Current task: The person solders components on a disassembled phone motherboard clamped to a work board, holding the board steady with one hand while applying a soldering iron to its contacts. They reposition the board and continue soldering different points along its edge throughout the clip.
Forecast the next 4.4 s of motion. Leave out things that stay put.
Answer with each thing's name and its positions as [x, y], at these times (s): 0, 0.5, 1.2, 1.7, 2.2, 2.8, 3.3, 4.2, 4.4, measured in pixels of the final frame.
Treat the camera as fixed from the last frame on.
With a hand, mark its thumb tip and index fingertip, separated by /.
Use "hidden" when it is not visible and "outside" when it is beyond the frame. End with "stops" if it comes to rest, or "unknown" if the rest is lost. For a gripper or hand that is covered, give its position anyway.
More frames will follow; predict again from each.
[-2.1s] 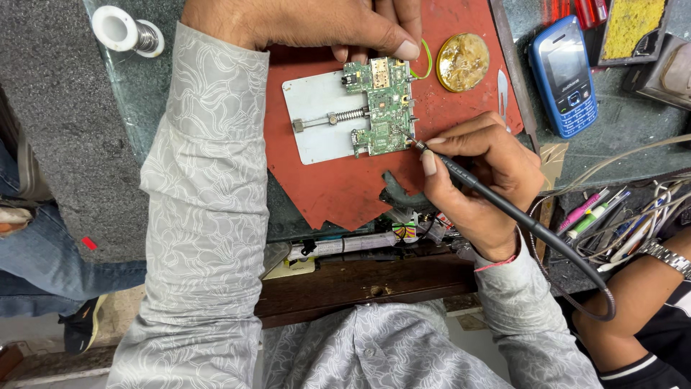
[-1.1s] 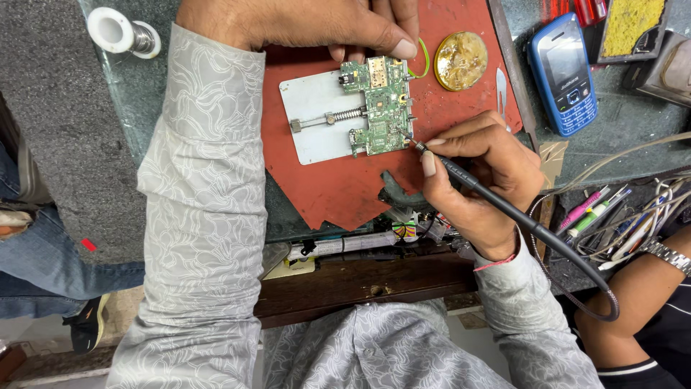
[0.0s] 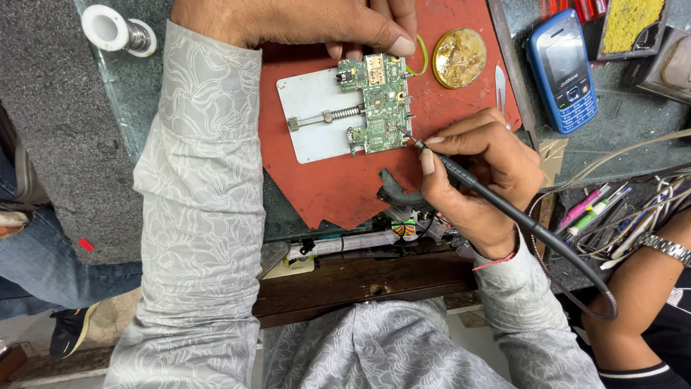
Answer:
black soldering iron with thick ribbed cord: [497, 199] [503, 199] [521, 159] [520, 161] [504, 184] [487, 185] [490, 179] stops
right hand: [428, 154]/[441, 148] [441, 141]/[457, 135] [475, 101]/[479, 102] [473, 104]/[477, 103] [442, 136]/[448, 131] [423, 140]/[432, 125] [430, 133]/[437, 119] stops

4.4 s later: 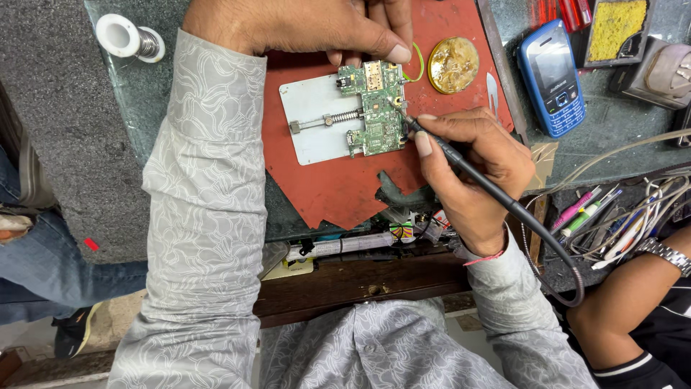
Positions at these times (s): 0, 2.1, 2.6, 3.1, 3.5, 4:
black soldering iron with thick ribbed cord: [482, 180] hidden outside outside outside outside
left hand: [408, 51]/[399, 48] [408, 62]/[407, 54] [395, 70]/[413, 52] stops

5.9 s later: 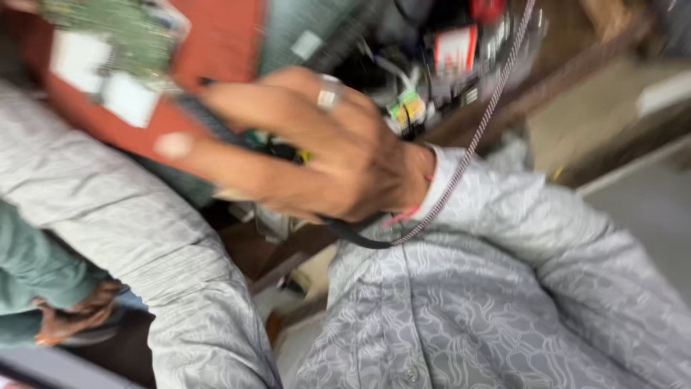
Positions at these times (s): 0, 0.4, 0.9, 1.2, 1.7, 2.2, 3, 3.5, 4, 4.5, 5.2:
green phone motherboard clamped in a metal holder: [113, 59] hidden hidden hidden [155, 52] [103, 44] [110, 38] [111, 38] [113, 40] [123, 36] [102, 40]
slim black soldering iron with thin braided cord: [232, 135] [280, 202] [359, 229] [368, 223] [406, 176] outside outside outside outside outside [175, 21]
left hand: outside [242, 170]/[221, 170] [233, 158]/[214, 161] [240, 146]/[219, 136] [189, 37]/[150, 15] outside outside outside outside outside outside
right hand: [254, 174]/[205, 149] [272, 184]/[233, 186] [300, 158]/[268, 153] [303, 143]/[274, 143] [311, 112]/[269, 54] outside outside outside outside outside [135, 23]/outside

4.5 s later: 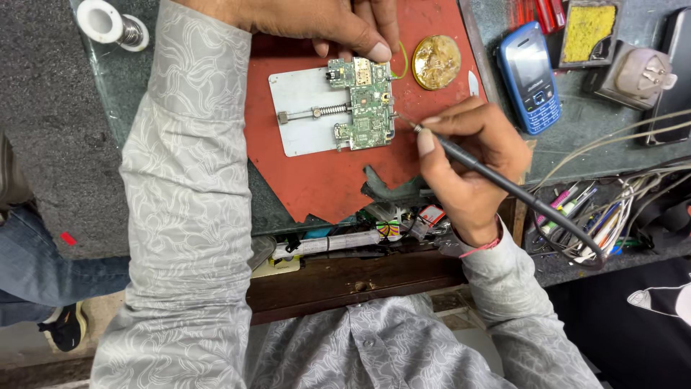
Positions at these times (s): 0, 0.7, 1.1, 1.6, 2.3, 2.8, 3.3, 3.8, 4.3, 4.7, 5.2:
slim black soldering iron with thin braided cord: [491, 176] [477, 190] [473, 191] [467, 193] [465, 198] [465, 200] [467, 203] stops
right hand: [426, 134]/[437, 133] [410, 142]/[425, 131] [408, 141]/[422, 131] [406, 140]/[421, 130] [406, 143]/[421, 136] stops

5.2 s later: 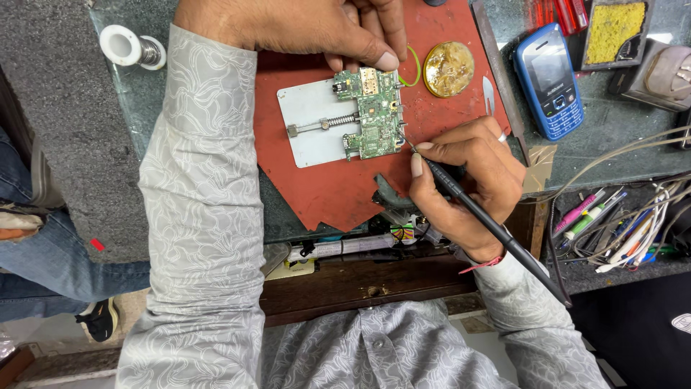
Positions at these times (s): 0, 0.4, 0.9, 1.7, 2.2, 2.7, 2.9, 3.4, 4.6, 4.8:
green phone motherboard clamped in a metal holder: [352, 118] [352, 118] [356, 129] [373, 154] [374, 148] stops
slim black soldering iron with thin braided cord: [483, 217] [482, 217] [496, 218] [499, 206] [494, 204] [494, 204] [489, 201] [489, 201] [479, 201] [484, 204]
left hand: [396, 57]/[397, 50] [395, 55]/[397, 51] [385, 59]/[384, 55] [373, 112]/[384, 98] [369, 106]/[379, 92] stops
right hand: [418, 156]/[432, 150] [416, 157]/[430, 150] [437, 155]/[451, 154] [426, 149]/[441, 142] [425, 145]/[437, 134] [424, 147]/[441, 139] [421, 146]/[436, 137] stops

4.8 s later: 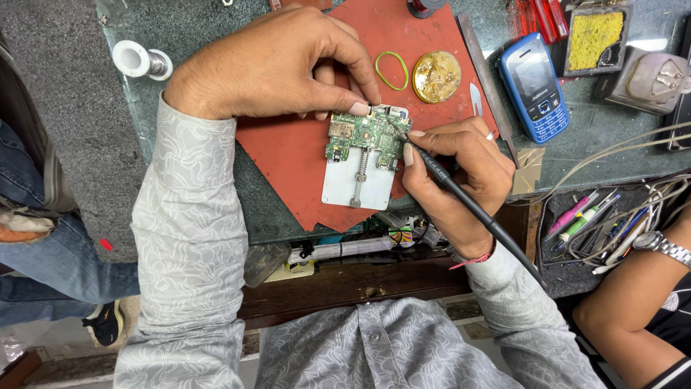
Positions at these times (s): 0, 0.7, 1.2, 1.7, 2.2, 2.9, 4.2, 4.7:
slim black soldering iron with thin braided cord: [470, 203] [473, 206] [470, 204] [470, 203] [467, 201] [478, 203] [469, 215] [473, 222]
left hand: [360, 109]/[368, 97] [359, 110]/[367, 95] [359, 108]/[367, 94] [359, 110]/[367, 95] [358, 111]/[366, 94] [352, 110]/[372, 94] [359, 119]/[357, 105] [363, 116]/[357, 101]
right hand: [408, 150]/[422, 140] [415, 150]/[429, 142] [408, 152]/[424, 144] [408, 151]/[422, 141] [405, 148]/[418, 138] [416, 149]/[428, 139] [398, 166]/[408, 157] [398, 173]/[408, 166]

